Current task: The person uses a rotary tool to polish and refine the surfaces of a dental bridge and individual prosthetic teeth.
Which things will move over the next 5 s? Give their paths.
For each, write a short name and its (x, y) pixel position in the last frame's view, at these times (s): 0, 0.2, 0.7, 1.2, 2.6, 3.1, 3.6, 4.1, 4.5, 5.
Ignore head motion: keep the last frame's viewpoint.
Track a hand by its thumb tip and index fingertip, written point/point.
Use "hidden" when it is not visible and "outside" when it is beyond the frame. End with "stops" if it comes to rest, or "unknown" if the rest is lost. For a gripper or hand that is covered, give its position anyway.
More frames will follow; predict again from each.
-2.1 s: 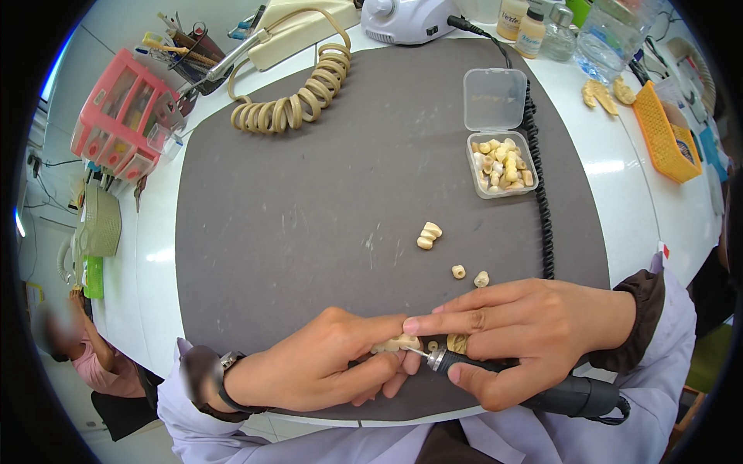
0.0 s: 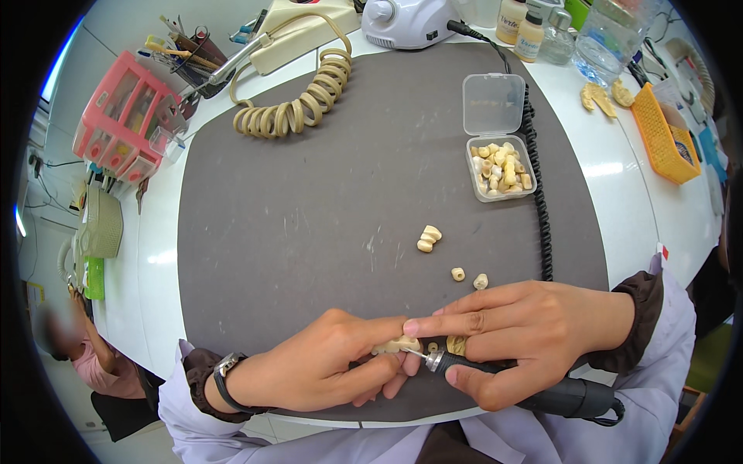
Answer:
right hand: (456, 364)/(494, 368) (455, 365)/(490, 368) (460, 364)/(493, 368) (466, 377)/(461, 380) (460, 369)/(481, 374) (462, 378)/(457, 384) (463, 374)/(460, 382) (462, 377)/(461, 383) (463, 378)/(460, 385) (462, 370)/(483, 375)

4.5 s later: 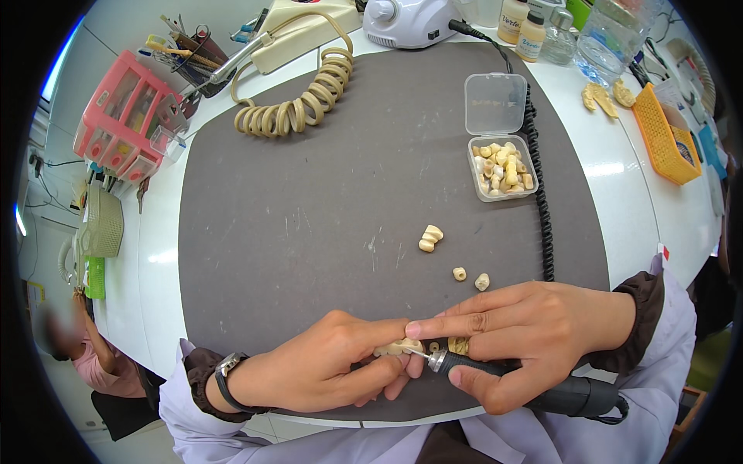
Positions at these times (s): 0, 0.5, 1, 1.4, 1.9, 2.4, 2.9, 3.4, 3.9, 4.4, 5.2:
long ivory dental bridge: (399, 347) (400, 347) (400, 348) (399, 352) (400, 349) (400, 347) (399, 349) (403, 346) (405, 349) (411, 350) (416, 348)
left hand: (402, 358)/(412, 368) (403, 360)/(412, 368) (402, 361)/(414, 367) (403, 362)/(413, 367) (402, 360)/(412, 368) (400, 360)/(411, 368) (403, 361)/(413, 369) (419, 363)/(418, 368) (419, 367)/(424, 362) (402, 357)/(425, 363) (404, 351)/(435, 351)
right hand: (464, 378)/(461, 385) (463, 370)/(484, 375) (456, 364)/(489, 369) (459, 366)/(491, 373) (467, 363)/(494, 373) (468, 362)/(499, 372) (465, 364)/(486, 377) (465, 365)/(478, 379) (463, 365)/(474, 375) stops

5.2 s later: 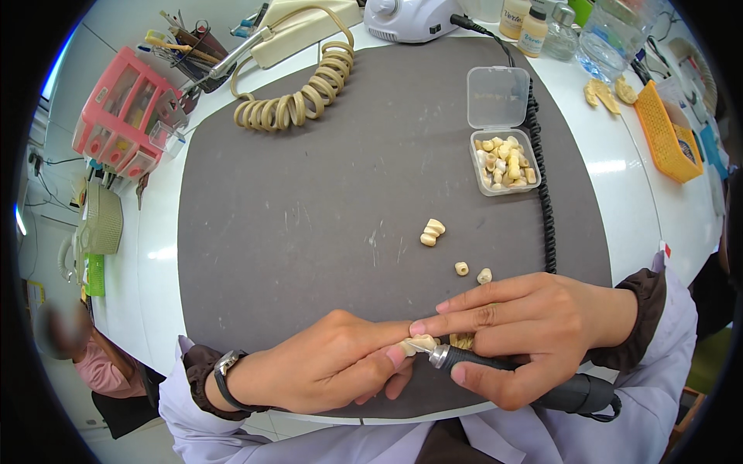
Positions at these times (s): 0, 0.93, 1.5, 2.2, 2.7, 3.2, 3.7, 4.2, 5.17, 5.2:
black rotary handpiece: (529, 384) (524, 387) (496, 391) (541, 392) (540, 396) (557, 384) (524, 394) (518, 398) (524, 378) (523, 374)
long ivory dental bridge: (417, 345) (411, 348) (412, 345) (420, 340) (421, 332) (425, 334) (421, 327) stops
left hand: (406, 347)/(437, 347) (397, 355)/(409, 371) (410, 352)/(415, 369) (413, 347)/(436, 349) (415, 340)/(420, 367) (410, 340)/(420, 370) (416, 334)/(423, 360) (413, 335)/(421, 363) (414, 334)/(420, 368) (414, 332)/(417, 368)
right hand: (464, 360)/(473, 375) (461, 364)/(472, 374) (465, 375)/(462, 380) (465, 369)/(477, 381) (486, 370)/(504, 369) (479, 377)/(485, 376) (487, 364)/(504, 352) (467, 375)/(509, 362) (461, 347)/(462, 362) (463, 343)/(462, 358)

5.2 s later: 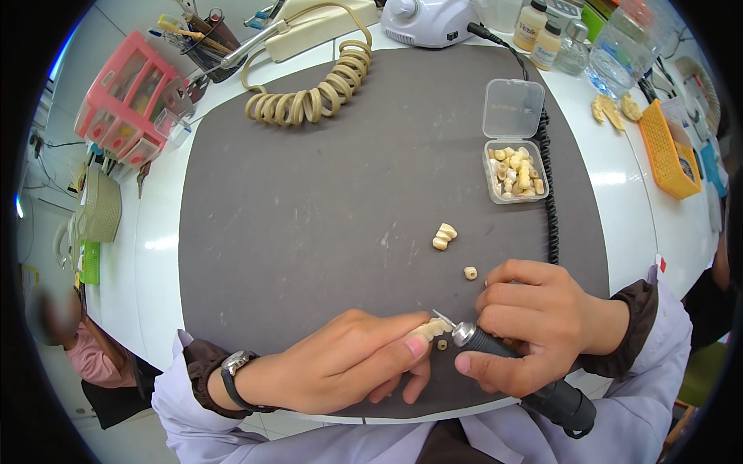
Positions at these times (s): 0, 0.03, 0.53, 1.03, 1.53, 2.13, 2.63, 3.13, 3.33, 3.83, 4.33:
black rotary handpiece: (526, 378) (525, 375) (539, 348) (585, 281) (609, 258) (605, 255) (617, 254) (609, 293) (569, 312) (547, 331) (553, 326)
long ivory dental bridge: (431, 329) (432, 327) (433, 325) (503, 420) (535, 375) (463, 296) (385, 219) (437, 289) (444, 285) (442, 291) (448, 303)
yellow dental arch cast: (468, 341) (468, 341) (468, 341) (509, 323) (515, 321) (412, 244) (331, 182) (325, 189) stops
short three-tooth bridge: (445, 237) (445, 237) (445, 237) (445, 237) (445, 237) (418, 185) stops
whitish single tooth crown: (491, 281) (491, 281) (491, 281) (491, 281) (491, 281) (454, 196) (452, 181) stops
left hand: (423, 334)/(425, 368) (424, 333)/(423, 368) (427, 334)/(433, 360) (482, 420)/(481, 409) (514, 380)/(508, 365) (437, 314)/(431, 297) (366, 238)/(359, 226) (424, 296)/(442, 334) (430, 293)/(446, 332) (427, 299)/(451, 327) (434, 309)/(455, 327)
right hand: (466, 348)/(468, 362) (468, 344)/(468, 358) (483, 319)/(477, 322) (516, 264)/(521, 222) (544, 222)/(547, 191) (537, 232)/(540, 198) (551, 241)/(549, 210) (534, 292)/(550, 242) (487, 318)/(508, 267) (474, 340)/(492, 295) (474, 329)/(493, 292)

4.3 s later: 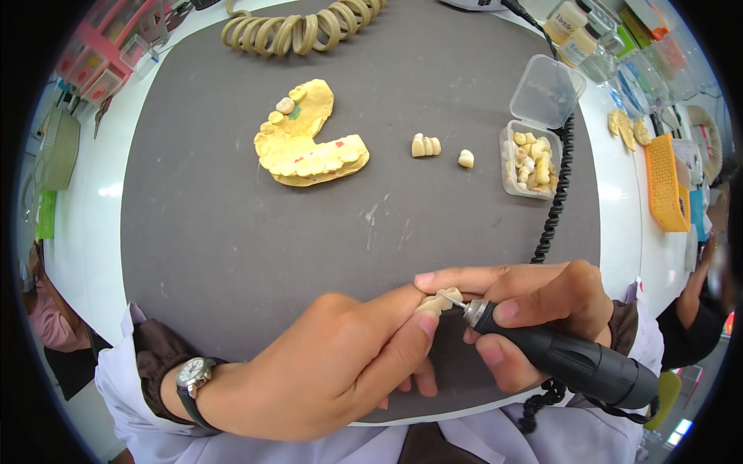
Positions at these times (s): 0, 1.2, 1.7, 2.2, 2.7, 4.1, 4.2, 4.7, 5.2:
black rotary handpiece: (563, 353) (552, 355) (527, 365) (526, 367) (542, 383) (574, 363) (574, 367) (552, 382) (541, 395)
left hand: (427, 311)/(439, 327) (419, 313)/(425, 330) (424, 311)/(425, 317) (422, 306)/(418, 318) (425, 307)/(428, 332) (444, 309)/(424, 358) (437, 308)/(419, 353) (417, 326)/(397, 357) (415, 330)/(395, 361)
right hand: (470, 339)/(504, 304) (468, 363)/(497, 315) (485, 390)/(432, 354) (480, 391)/(458, 332) (471, 354)/(494, 320) (495, 348)/(524, 304) (491, 348)/(516, 306) (467, 352)/(502, 324) (464, 361)/(492, 339)

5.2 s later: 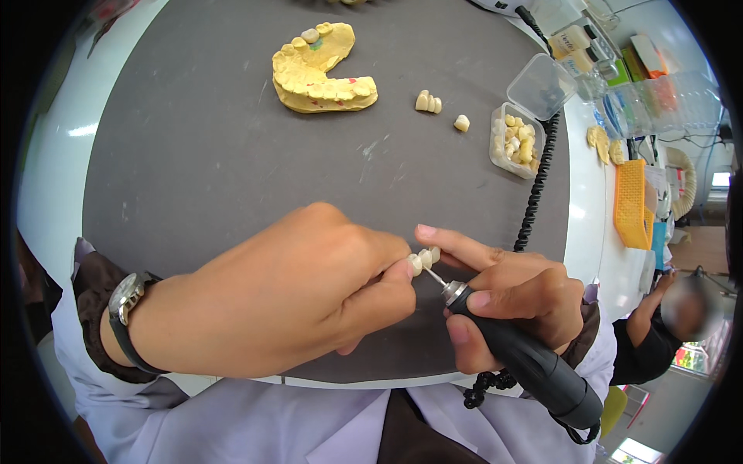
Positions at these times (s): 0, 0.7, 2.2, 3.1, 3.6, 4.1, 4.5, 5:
black rotary handpiece: (525, 355) (526, 363) (524, 348) (529, 356) (529, 363) (525, 361) (533, 350) (510, 289)
long ivory dental bridge: (424, 260) (423, 264) (423, 260) (421, 263) (417, 262) (419, 257) (414, 252) (402, 254)
left hand: (400, 277)/(372, 314) (397, 281)/(369, 313) (401, 285)/(377, 314) (403, 280)/(376, 314) (404, 271)/(375, 315) (409, 264)/(377, 310) (406, 259)/(373, 306) (395, 261)/(361, 301)
right hand: (441, 321)/(480, 290) (440, 324)/(477, 299) (439, 322)/(481, 286) (436, 321)/(465, 312) (439, 319)/(466, 312) (437, 317)/(468, 309) (463, 291)/(492, 289) (445, 249)/(461, 230)

